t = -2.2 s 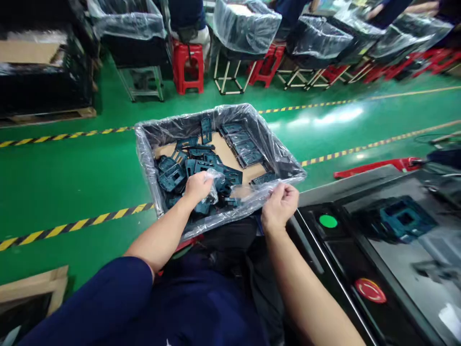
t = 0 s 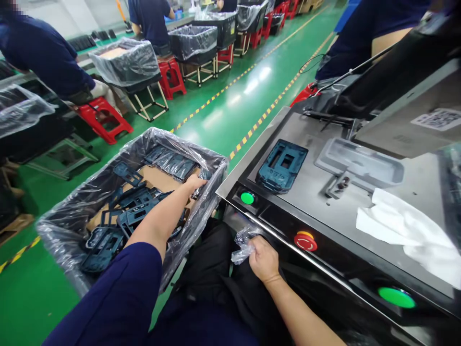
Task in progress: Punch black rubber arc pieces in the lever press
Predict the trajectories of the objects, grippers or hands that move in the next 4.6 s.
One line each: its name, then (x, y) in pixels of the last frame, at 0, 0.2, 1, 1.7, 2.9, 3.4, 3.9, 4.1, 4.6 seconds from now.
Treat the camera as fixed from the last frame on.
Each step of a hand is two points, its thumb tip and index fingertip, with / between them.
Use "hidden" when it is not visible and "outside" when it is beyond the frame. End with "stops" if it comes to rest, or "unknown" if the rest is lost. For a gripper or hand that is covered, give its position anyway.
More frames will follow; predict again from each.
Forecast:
crumpled wad of clear plastic bags: (243, 246) (240, 246) (233, 246) (233, 247) (235, 246) (231, 247) (231, 248) (234, 248) (212, 269)
clear plastic parts bag: hidden (184, 185) (138, 233) (125, 240) (137, 257) (140, 256) (122, 231) (128, 230) (194, 315)
right hand: (255, 250)/(248, 247) (251, 248)/(244, 246) (243, 248)/(238, 245) (243, 248)/(238, 246) (243, 248)/(238, 244) (242, 253)/(236, 248) (240, 252)/(235, 246) (241, 253)/(235, 247) (214, 252)/(210, 251)

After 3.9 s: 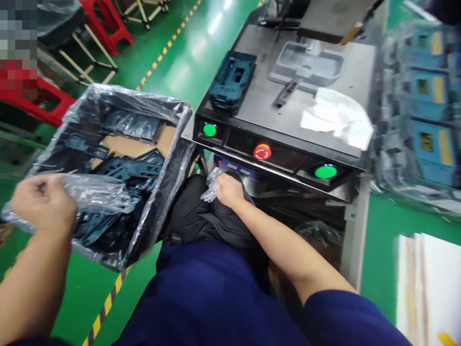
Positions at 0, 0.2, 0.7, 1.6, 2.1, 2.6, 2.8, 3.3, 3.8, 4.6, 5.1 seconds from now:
crumpled wad of clear plastic bags: (212, 185) (215, 185) (195, 200) (218, 192) (212, 184) (211, 186) (209, 186) stops
clear plastic parts bag: (99, 193) (101, 188) (184, 231) hidden hidden hidden hidden hidden hidden hidden hidden
clear plastic parts bag: (148, 129) (148, 129) (148, 129) (148, 129) (148, 129) (157, 130) (156, 128) (160, 127) stops
left hand: (73, 181)/(73, 174) (45, 173)/(49, 177) (183, 189)/(183, 192) (168, 129)/(167, 130) (159, 132)/(159, 131) (157, 146)/(155, 141) (163, 137)/(165, 130) (167, 136)/(167, 138) (165, 136)/(162, 131) (166, 138)/(164, 125) (163, 132)/(165, 135)
right hand: (220, 186)/(216, 184) (221, 186)/(216, 184) (194, 187)/(191, 189) (224, 186)/(215, 180) (218, 180)/(209, 174) (217, 182)/(209, 176) (215, 182)/(207, 176) (216, 181)/(208, 175) (213, 180)/(206, 175) stops

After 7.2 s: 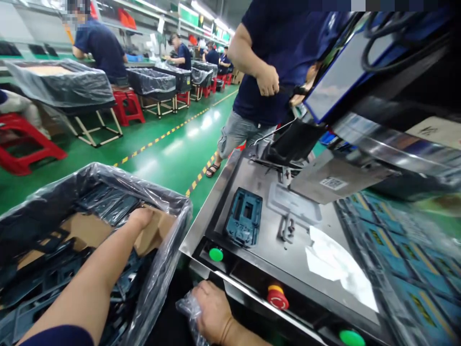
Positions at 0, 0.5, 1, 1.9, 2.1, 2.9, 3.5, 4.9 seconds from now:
crumpled wad of clear plastic bags: (190, 313) (189, 312) (185, 319) outside outside (198, 295) (195, 291) (183, 319)
clear plastic parts bag: (144, 209) (140, 207) (108, 230) outside hidden hidden hidden hidden
clear plastic parts bag: hidden hidden hidden hidden hidden (122, 201) hidden outside
left hand: (151, 214)/(151, 216) (144, 216)/(146, 219) (94, 221)/(103, 217) (136, 327)/(143, 321) (160, 310)/(163, 310) (140, 204)/(142, 200) unknown
right hand: (196, 314)/(193, 300) (193, 314)/(192, 296) (190, 319)/(188, 302) outside/(115, 334) outside/(140, 326) (207, 297)/(195, 285) (206, 296)/(195, 279) (182, 315)/(184, 290)

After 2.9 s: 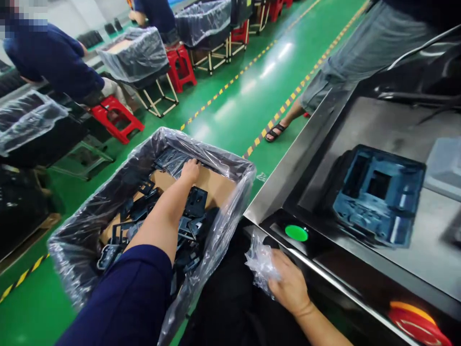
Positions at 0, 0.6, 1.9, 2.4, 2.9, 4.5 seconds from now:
crumpled wad of clear plastic bags: (261, 263) (258, 258) (249, 282) outside outside (245, 275)
plastic-lined black crate of parts: (158, 226) (158, 226) (158, 226) (158, 226) (152, 229) (170, 221)
clear plastic parts bag: (186, 165) hidden (182, 311) hidden hidden hidden
right hand: (272, 269)/(258, 253) (270, 267)/(257, 248) (249, 280)/(250, 258) outside/(240, 331) outside/(245, 344) (238, 274)/(241, 257)

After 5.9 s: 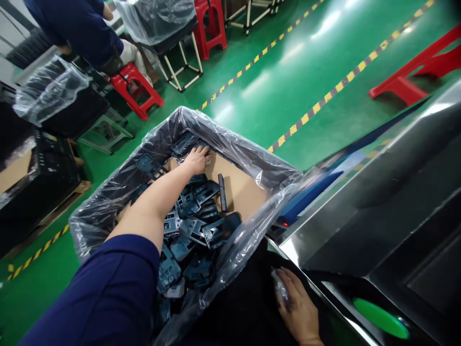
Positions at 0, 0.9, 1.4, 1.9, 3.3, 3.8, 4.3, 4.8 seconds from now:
crumpled wad of clear plastic bags: (280, 286) (279, 284) (278, 284) (279, 285) (207, 261) (218, 242) (216, 239) (214, 243)
clear plastic parts bag: (189, 147) (188, 148) (188, 147) (188, 147) (186, 258) hidden hidden hidden
left hand: (205, 168)/(211, 155) (208, 152)/(209, 150) unknown
right hand: (278, 287)/(277, 271) (276, 284)/(273, 272) (274, 284)/(272, 272) (275, 283)/(273, 270) (178, 291)/(204, 223) (226, 245)/(219, 226) (225, 247)/(218, 222) (225, 250)/(217, 228)

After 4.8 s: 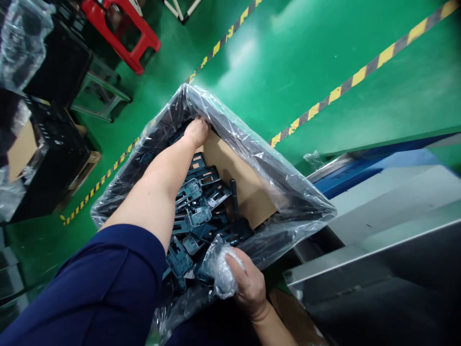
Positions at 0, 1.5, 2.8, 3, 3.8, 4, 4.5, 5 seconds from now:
crumpled wad of clear plastic bags: (222, 268) (203, 274) (243, 310) (233, 311) outside hidden outside outside
clear plastic parts bag: (202, 125) (97, 300) hidden hidden hidden hidden hidden hidden
clear plastic parts bag: hidden hidden (198, 141) (189, 161) (116, 283) (89, 328) (46, 345) outside
left hand: (208, 128)/(210, 128) (83, 297)/(97, 293) (190, 143)/(195, 145) (169, 150)/(174, 152) unknown
right hand: (231, 273)/(226, 257) (180, 297)/(199, 241) (239, 306)/(241, 283) (228, 309)/(231, 287) outside unknown

